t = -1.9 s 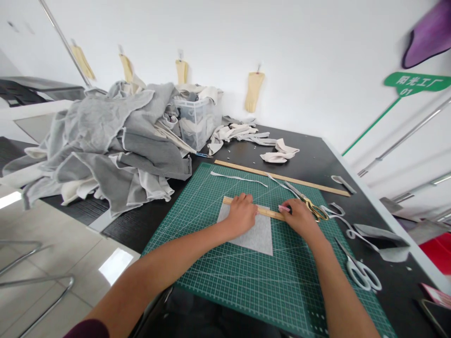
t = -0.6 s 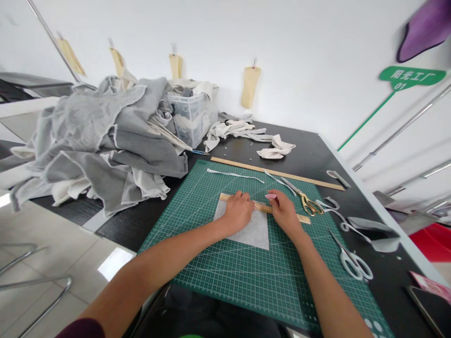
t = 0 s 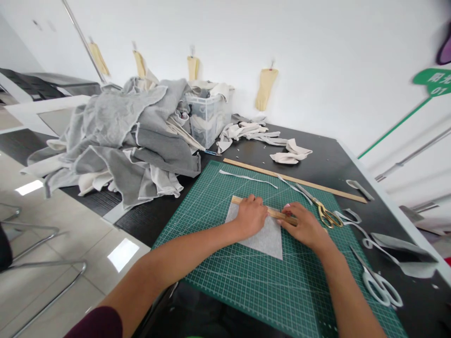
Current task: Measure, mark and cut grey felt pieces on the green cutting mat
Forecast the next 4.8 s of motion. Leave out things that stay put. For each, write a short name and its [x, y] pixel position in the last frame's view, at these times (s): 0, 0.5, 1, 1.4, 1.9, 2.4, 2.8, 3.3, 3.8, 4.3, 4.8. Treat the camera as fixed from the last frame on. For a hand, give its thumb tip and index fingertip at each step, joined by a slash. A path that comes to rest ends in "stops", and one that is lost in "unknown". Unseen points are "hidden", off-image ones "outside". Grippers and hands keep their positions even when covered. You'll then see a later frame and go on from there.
pink tailor's chalk: [287, 209] [286, 208] [287, 206] [283, 204] [280, 205] [279, 205] stops
right hand: [280, 220]/[282, 215] [282, 218]/[281, 215] [282, 217]/[281, 213] [283, 205]/[281, 199] [281, 207]/[276, 206] stops

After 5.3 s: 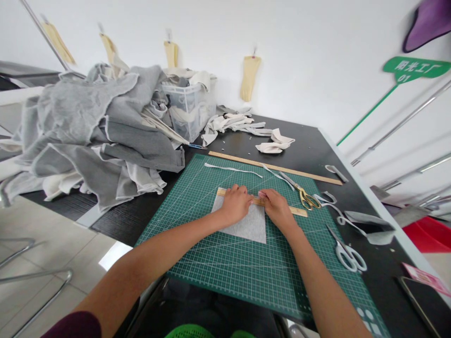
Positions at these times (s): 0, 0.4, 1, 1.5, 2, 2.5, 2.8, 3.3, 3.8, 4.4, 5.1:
short wooden ruler: [261, 202] [261, 202] [262, 202] [261, 202] [262, 196] [255, 216] [251, 222] [252, 222] [252, 226] [254, 229] [254, 229]
pink tailor's chalk: [261, 192] [262, 192] [287, 193] [279, 203] [280, 203] [267, 211] [259, 217] hidden hidden hidden hidden
left hand: [253, 201]/[253, 201] [252, 201]/[254, 199] [252, 201]/[252, 202] [255, 204]/[255, 202] [249, 223]/[253, 210] [243, 208]/[240, 205] [249, 211]/[248, 196] [253, 214]/[252, 197] [255, 217]/[256, 199] [257, 226]/[260, 202] [257, 228]/[259, 202]
right hand: [263, 195]/[258, 194] [264, 195]/[259, 194] [291, 182]/[285, 188] [271, 206]/[271, 206] [269, 203]/[276, 209] [251, 213]/[258, 220] [247, 217]/[256, 228] [259, 211]/[260, 205] [260, 216]/[260, 207] [263, 212]/[265, 209] [261, 212]/[265, 208]

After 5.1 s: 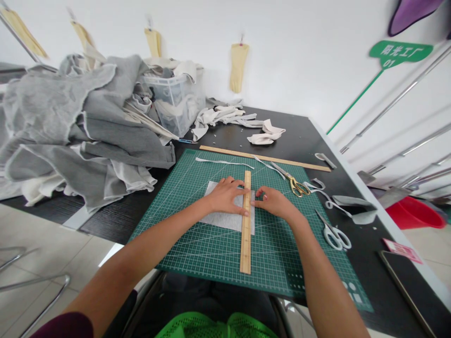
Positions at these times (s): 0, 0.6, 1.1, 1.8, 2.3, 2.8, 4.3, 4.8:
right hand: [253, 202]/[257, 198] [251, 204]/[257, 198] [251, 205]/[257, 198] [251, 205]/[257, 198] [251, 205]/[257, 198] [251, 205]/[258, 198] [258, 191]/[261, 186] [259, 188]/[255, 189]

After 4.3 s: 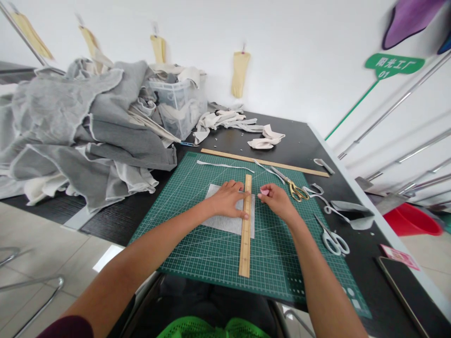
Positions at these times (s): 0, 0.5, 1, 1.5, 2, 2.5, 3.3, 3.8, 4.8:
pink tailor's chalk: [264, 192] [257, 194] [254, 193] [257, 194] [258, 192] [257, 195] [255, 197] [255, 196] [255, 202]
right hand: [258, 195]/[261, 190] [259, 192]/[255, 193] [256, 192]/[255, 193] [259, 191]/[257, 192] [257, 192]/[257, 194] [258, 194]/[258, 195] [257, 196]/[254, 197] [257, 195]/[254, 196] [258, 200]/[255, 203]

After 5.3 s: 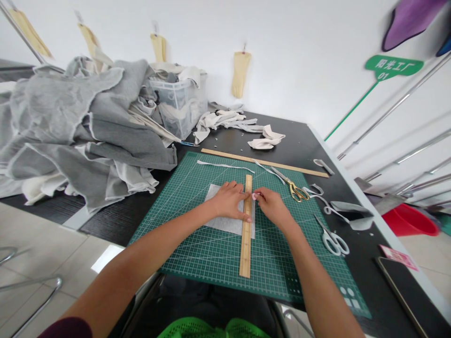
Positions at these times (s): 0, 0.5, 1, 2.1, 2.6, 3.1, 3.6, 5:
pink tailor's chalk: [254, 196] [254, 204] [254, 196] [253, 214] [254, 225] [253, 232] [255, 240] [270, 226]
right hand: [257, 195]/[253, 197] [257, 202]/[254, 208] [258, 194]/[253, 197] [256, 213]/[252, 214] [257, 225]/[253, 227] [260, 231]/[253, 233] [260, 239]/[253, 240] [275, 224]/[273, 218]

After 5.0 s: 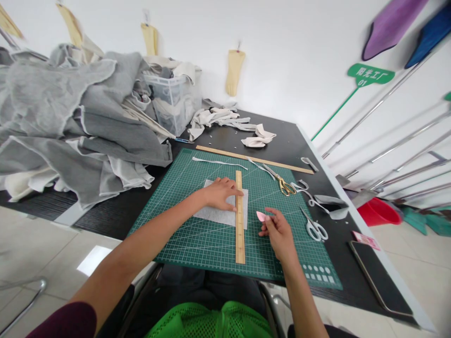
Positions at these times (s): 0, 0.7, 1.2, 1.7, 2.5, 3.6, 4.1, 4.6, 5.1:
pink tailor's chalk: [261, 217] [261, 218] [251, 231] [249, 234] [249, 234] [253, 233] [253, 230] [247, 234] [246, 234]
left hand: [236, 212]/[244, 196] [238, 213]/[241, 191] [240, 213]/[243, 192] [241, 213]/[243, 192] [242, 215]/[244, 191] [241, 214]/[244, 191] [242, 216]/[244, 191] [241, 214]/[243, 192] [244, 219]/[243, 191]
right hand: [266, 215]/[264, 210] [266, 215]/[260, 219] [253, 231]/[247, 231] [251, 234]/[245, 234] [251, 234]/[245, 233] [255, 232]/[249, 233] [255, 228]/[252, 230] [248, 235]/[241, 232] [247, 235]/[241, 231]

